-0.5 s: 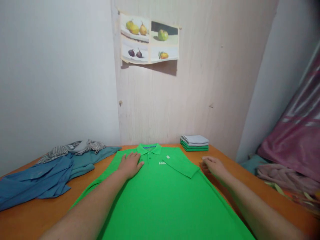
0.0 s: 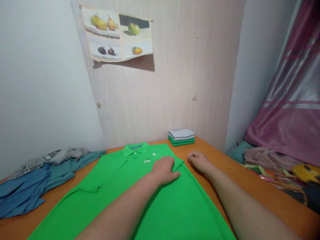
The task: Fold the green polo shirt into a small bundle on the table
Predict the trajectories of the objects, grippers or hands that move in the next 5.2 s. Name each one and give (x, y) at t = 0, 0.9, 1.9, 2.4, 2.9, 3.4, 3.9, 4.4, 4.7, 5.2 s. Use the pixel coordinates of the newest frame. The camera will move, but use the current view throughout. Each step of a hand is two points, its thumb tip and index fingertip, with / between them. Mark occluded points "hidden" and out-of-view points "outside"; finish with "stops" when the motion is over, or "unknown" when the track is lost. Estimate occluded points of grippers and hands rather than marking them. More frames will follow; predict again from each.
green polo shirt: (147, 208) (149, 204) (146, 200) (147, 199) (147, 203) (149, 203) (150, 204) (151, 205) (152, 204) (149, 203)
left hand: (178, 172)/(173, 166) (169, 162)/(170, 162) (154, 156)/(150, 156) (150, 152)/(150, 151) (167, 165)/(169, 160) (169, 159)/(168, 161) (172, 156)/(168, 160) (179, 170)/(172, 162) (170, 162)/(170, 159) (170, 157)/(168, 161)
right hand: (189, 158)/(190, 162) (184, 163)/(182, 161) (181, 163)/(179, 164) (182, 163)/(179, 165) (186, 161)/(183, 161) (185, 162)/(183, 161) (180, 160)/(183, 161) (180, 158)/(182, 161) (182, 158)/(182, 160) (182, 162)/(181, 161)

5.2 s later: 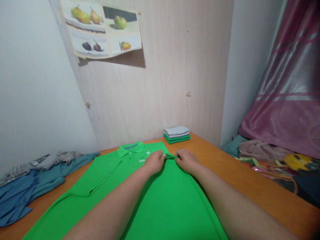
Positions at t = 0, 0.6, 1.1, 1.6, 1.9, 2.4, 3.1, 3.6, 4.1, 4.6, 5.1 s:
green polo shirt: (145, 203) (144, 202) (142, 202) (146, 204) (143, 207) (135, 205) (130, 230) stops
left hand: (165, 155)/(164, 160) (171, 162)/(162, 168) (160, 158)/(160, 159) (162, 165)/(160, 161) (150, 173)/(149, 166) (99, 210)/(100, 193) (83, 232)/(87, 204) (83, 233)/(88, 205) outside/(69, 219) outside/(64, 231) outside/(61, 235)
right hand: (177, 159)/(176, 158) (172, 157)/(170, 157) (171, 161)/(170, 161) (170, 165)/(169, 164) (171, 165)/(170, 163) (173, 167)/(171, 163) (152, 209)/(162, 186) (154, 209)/(164, 185) (165, 204)/(172, 183) (171, 206)/(177, 185) (172, 204)/(177, 183)

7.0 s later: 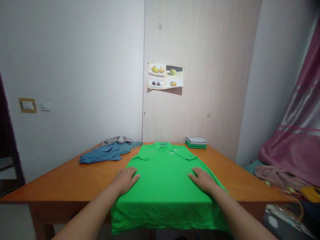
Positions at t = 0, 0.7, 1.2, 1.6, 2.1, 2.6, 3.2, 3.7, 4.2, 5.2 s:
left hand: (139, 176)/(138, 171) (139, 175)/(137, 170) (139, 175)/(137, 170) (139, 175)/(137, 170) (140, 175)/(138, 170) (139, 178)/(138, 172) (141, 181)/(140, 176) (156, 164)/(153, 158) (157, 165)/(155, 160) (158, 168)/(155, 162)
right hand: (189, 175)/(193, 169) (194, 172)/(194, 169) (193, 173)/(193, 170) (194, 174)/(193, 170) (194, 174)/(194, 171) (195, 176)/(195, 172) (193, 177)/(194, 175) (182, 172)/(184, 166) (177, 154)/(179, 152) (165, 146)/(170, 145)

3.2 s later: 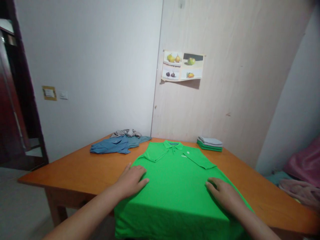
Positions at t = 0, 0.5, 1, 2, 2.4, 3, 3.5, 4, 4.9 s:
left hand: (149, 180)/(147, 174) (165, 163)/(162, 156) (166, 164)/(164, 158) stops
right hand: (207, 183)/(207, 180) (193, 175)/(195, 168) (187, 154)/(189, 152) (175, 143)/(179, 143) (173, 144)/(179, 144) (167, 143)/(169, 140) (165, 147)/(166, 144) (163, 146)/(163, 144) (173, 144)/(180, 144)

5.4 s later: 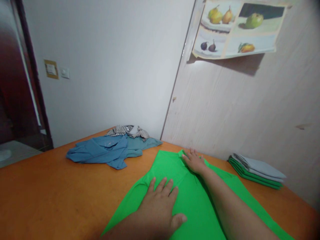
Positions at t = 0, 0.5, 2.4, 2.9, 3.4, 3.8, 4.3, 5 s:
green polo shirt: (189, 199) (189, 199) (197, 229) (194, 226) (194, 226) (194, 226) (196, 233) (196, 236)
right hand: (183, 156)/(186, 150) (183, 155)/(184, 150) (242, 176)/(239, 179) (223, 177)/(229, 174) unknown

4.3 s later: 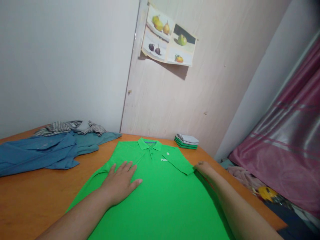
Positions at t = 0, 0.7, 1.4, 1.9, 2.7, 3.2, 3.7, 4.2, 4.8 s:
right hand: (195, 168)/(197, 170) (192, 168)/(192, 169) (188, 171)/(188, 171) (178, 171)/(184, 163) (194, 161)/(191, 163) (191, 163)/(193, 168) (194, 163)/(194, 167) (196, 169)/(197, 172) (185, 168)/(187, 162)

